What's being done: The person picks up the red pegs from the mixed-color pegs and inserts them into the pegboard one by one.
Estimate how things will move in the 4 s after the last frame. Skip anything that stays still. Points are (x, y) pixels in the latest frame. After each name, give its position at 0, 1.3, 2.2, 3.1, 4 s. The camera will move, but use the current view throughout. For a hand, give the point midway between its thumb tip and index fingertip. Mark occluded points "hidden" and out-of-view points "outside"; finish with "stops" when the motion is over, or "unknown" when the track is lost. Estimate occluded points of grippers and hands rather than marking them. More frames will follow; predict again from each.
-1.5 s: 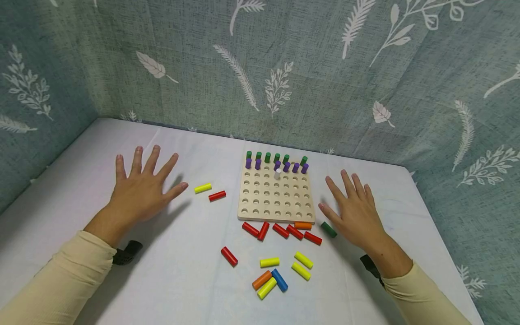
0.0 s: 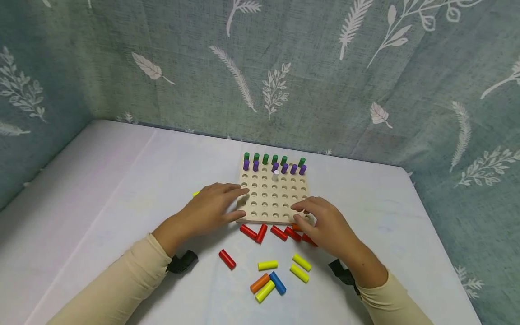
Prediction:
left hand: (240, 203) (240, 211) (236, 217) (236, 214) (232, 201)
right hand: (286, 214) (284, 220) (283, 229) (282, 233) (282, 236)

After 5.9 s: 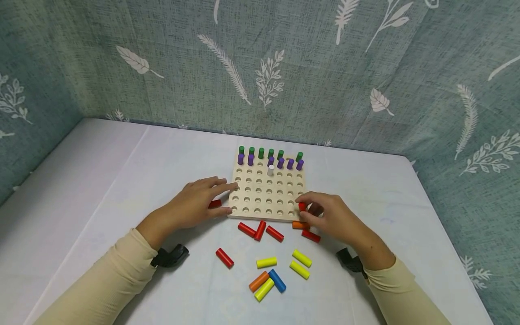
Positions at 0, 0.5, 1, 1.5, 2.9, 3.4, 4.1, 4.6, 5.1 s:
right hand: (290, 210) (294, 211) (292, 214) (292, 213) (297, 210) (297, 223) (300, 235) (298, 239) (297, 239)

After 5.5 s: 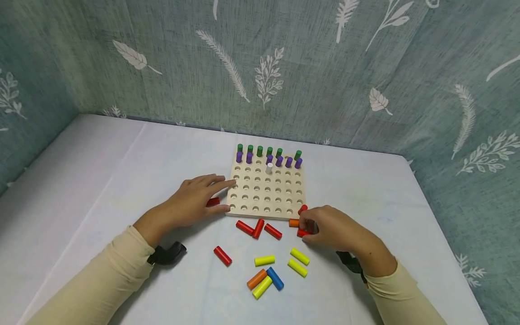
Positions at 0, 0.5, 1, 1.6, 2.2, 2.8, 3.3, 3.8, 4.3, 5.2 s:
red peg: (304, 234) (306, 234) (305, 232) (301, 220) (300, 210) (299, 208) (297, 211) stops
right hand: (294, 237) (296, 236) (295, 235) (288, 221) (289, 214) stops

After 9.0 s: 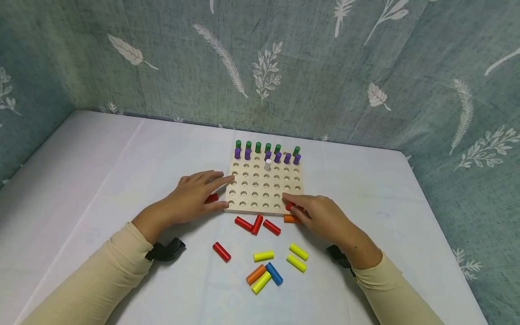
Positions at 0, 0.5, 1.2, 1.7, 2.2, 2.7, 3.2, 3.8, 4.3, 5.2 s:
right hand: (279, 204) (280, 203) (271, 214) (265, 223) (265, 229) (266, 228) (269, 231) (270, 233) (269, 228) (269, 226)

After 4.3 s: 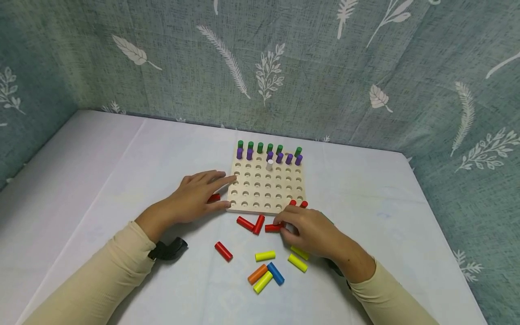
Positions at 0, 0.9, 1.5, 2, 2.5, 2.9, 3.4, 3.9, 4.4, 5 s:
red peg: (274, 228) (274, 227) (275, 224) (276, 221) (275, 219) (274, 220) (275, 216) (279, 209) stops
right hand: (271, 228) (271, 226) (271, 223) (270, 220) (269, 220) (270, 220) (271, 217) (276, 211) stops

